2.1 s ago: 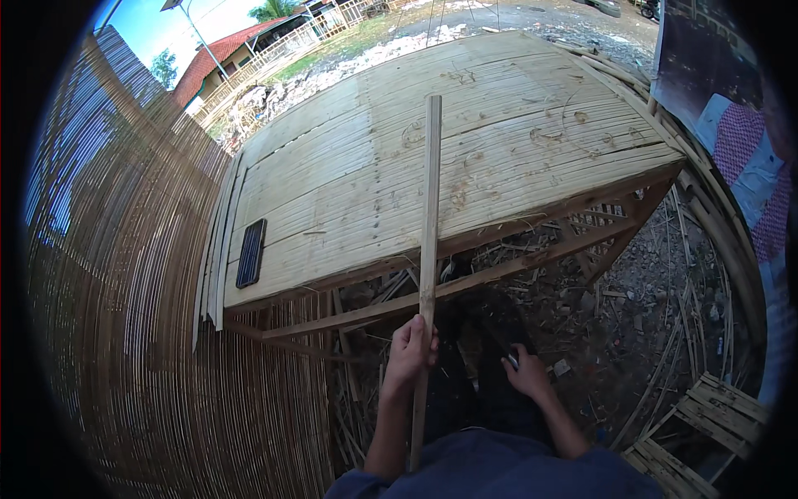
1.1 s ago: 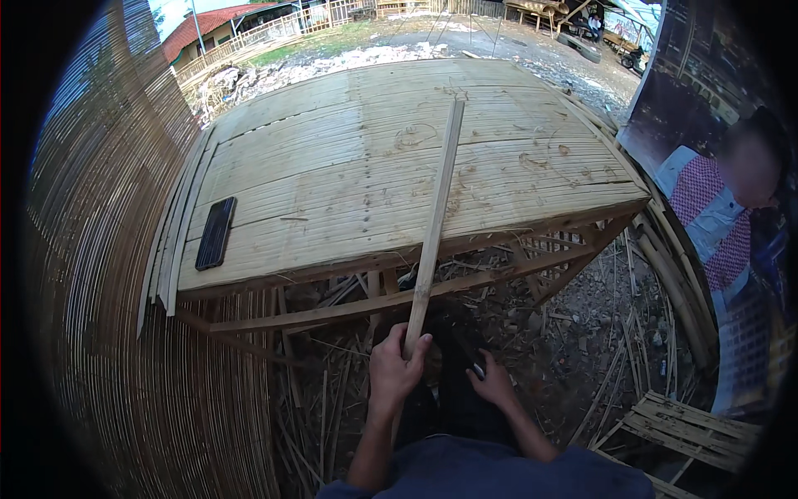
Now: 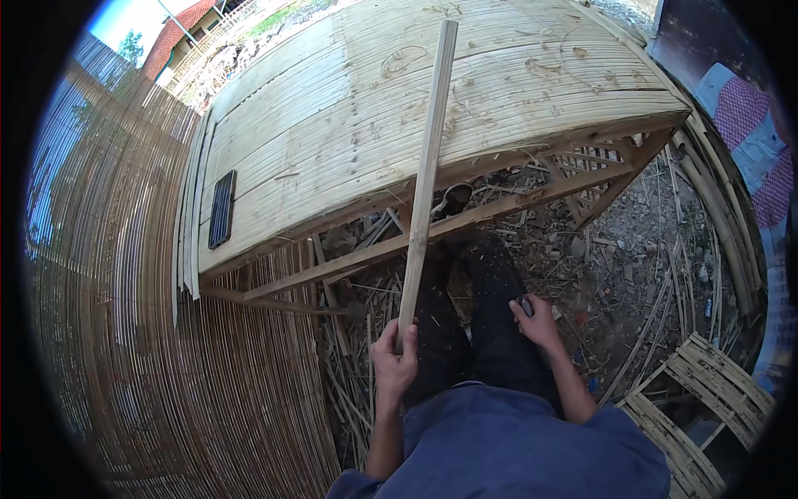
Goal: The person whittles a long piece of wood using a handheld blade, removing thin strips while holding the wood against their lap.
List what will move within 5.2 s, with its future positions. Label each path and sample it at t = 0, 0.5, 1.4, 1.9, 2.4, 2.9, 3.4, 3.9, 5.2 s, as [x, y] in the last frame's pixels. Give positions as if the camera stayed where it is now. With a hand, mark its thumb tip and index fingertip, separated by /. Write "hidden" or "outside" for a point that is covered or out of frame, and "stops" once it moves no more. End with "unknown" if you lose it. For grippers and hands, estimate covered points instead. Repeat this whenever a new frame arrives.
long bamboo strip: [420, 225] [439, 215] [483, 213] [482, 214] [475, 215] [459, 217] [455, 219] [458, 226] [488, 239]
knife with metal handle: [524, 303] [533, 313] [495, 272] [500, 260] [501, 258] [488, 266] [477, 274] [485, 256] [515, 270]
left hand: [413, 321]/[415, 319] [415, 319]/[421, 327] [440, 348]/[440, 360] [439, 347]/[440, 364] [435, 351]/[436, 369] [434, 353]/[434, 370] [435, 353]/[435, 371] [434, 357]/[432, 375] [433, 377]/[427, 394]
right hand: [512, 300]/[516, 303] [525, 304]/[520, 299] [486, 288]/[501, 253] [485, 279]/[508, 246] [479, 268]/[512, 256] [476, 266]/[511, 246] [466, 279]/[505, 250] [475, 255]/[515, 233] [506, 275]/[538, 242]

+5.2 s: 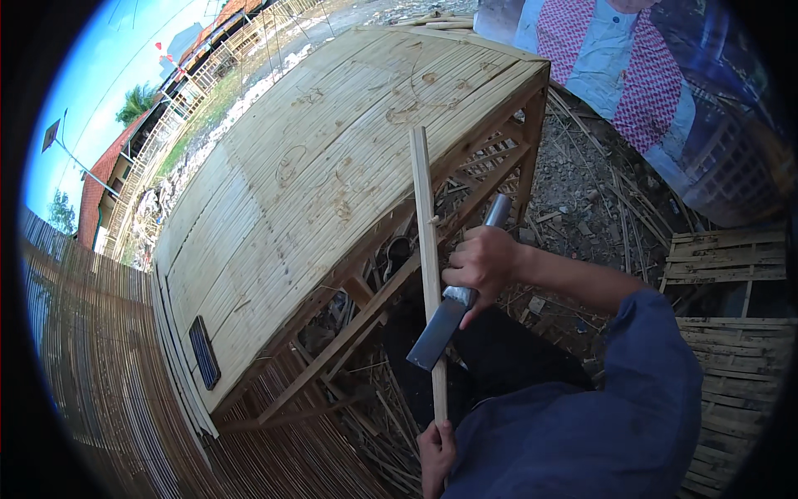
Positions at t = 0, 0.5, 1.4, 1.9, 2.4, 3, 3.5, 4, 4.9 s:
long bamboo strip: [431, 281] [435, 283] [350, 304] [355, 289] [422, 277] [490, 282] [471, 287] [393, 276] [402, 273]
knife with metal handle: [459, 297] [474, 246] [476, 360] [476, 359] [485, 296] [513, 275] [503, 287] [508, 299] [460, 333]
left hand: [446, 416]/[451, 432] [445, 411]/[452, 429] [380, 383]/[390, 371] [386, 366]/[373, 359] [427, 367]/[409, 357] [438, 382]/[434, 380] [430, 391]/[426, 401] [437, 397]/[435, 410] [432, 395]/[443, 402]
right hand: [453, 305]/[468, 263] [465, 281]/[485, 250] [465, 362]/[486, 353] [466, 360]/[487, 354] [459, 307]/[462, 310] [500, 264]/[487, 269] [498, 281]/[479, 280] [503, 309]/[499, 287] [467, 339]/[458, 309]

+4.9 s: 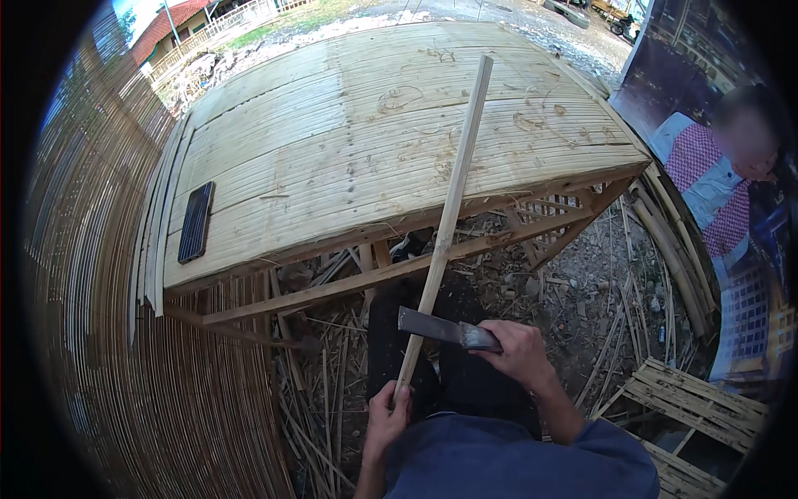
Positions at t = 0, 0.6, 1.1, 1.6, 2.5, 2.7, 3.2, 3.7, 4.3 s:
knife with metal handle: [471, 337] [473, 248] [457, 282] [476, 241] [467, 263] [464, 264] [472, 273] [466, 262] [456, 299]
left hand: [407, 383]/[412, 394] [406, 384]/[407, 399] [400, 383]/[400, 396] [405, 385]/[404, 401] [415, 332]/[424, 343] [415, 330]/[422, 342] [420, 331]/[423, 345] [423, 328]/[422, 336] [420, 327]/[422, 334]
right hand: [474, 345]/[482, 314] [470, 276]/[494, 254] [468, 295]/[485, 266] [476, 265]/[500, 244] [456, 274]/[476, 254] [454, 270]/[468, 245] [450, 283]/[477, 264] [441, 276]/[479, 255] [434, 313]/[471, 283]

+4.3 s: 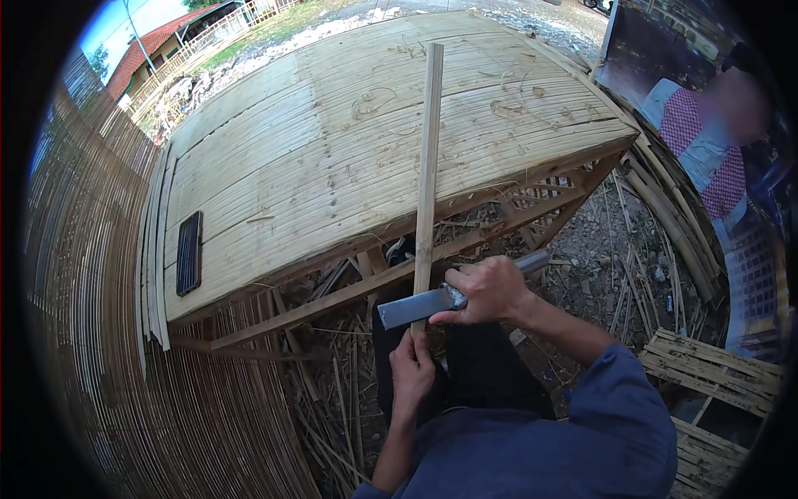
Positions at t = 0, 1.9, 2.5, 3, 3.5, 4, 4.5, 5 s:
knife with metal handle: [454, 297] [456, 276] [464, 251] [462, 259] [471, 257] [468, 275] [461, 276] [466, 263]
right hand: [433, 314]/[468, 279] [438, 297]/[477, 265] [442, 271]/[480, 249] [443, 282]/[480, 254] [449, 274]/[490, 252] [451, 281]/[491, 256] [447, 292]/[485, 258] [449, 276]/[486, 251]

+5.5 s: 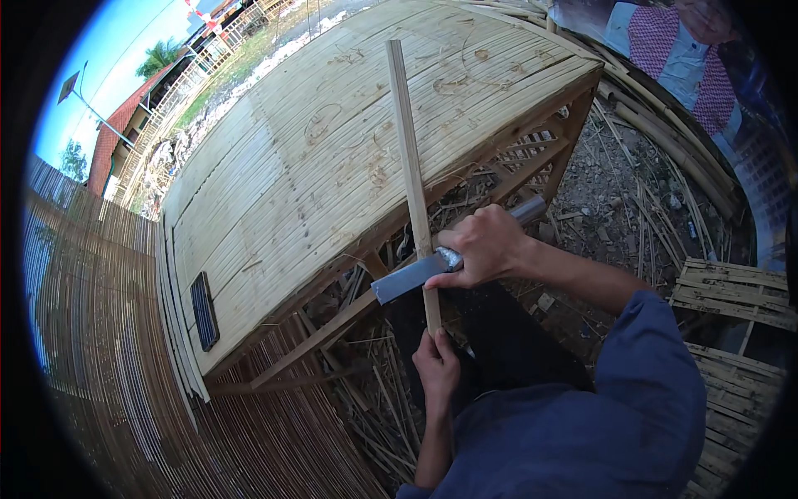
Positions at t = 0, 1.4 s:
left hand: [440, 324]/[445, 333] [421, 314]/[437, 339]
right hand: [433, 284]/[469, 243] [439, 300]/[466, 258]

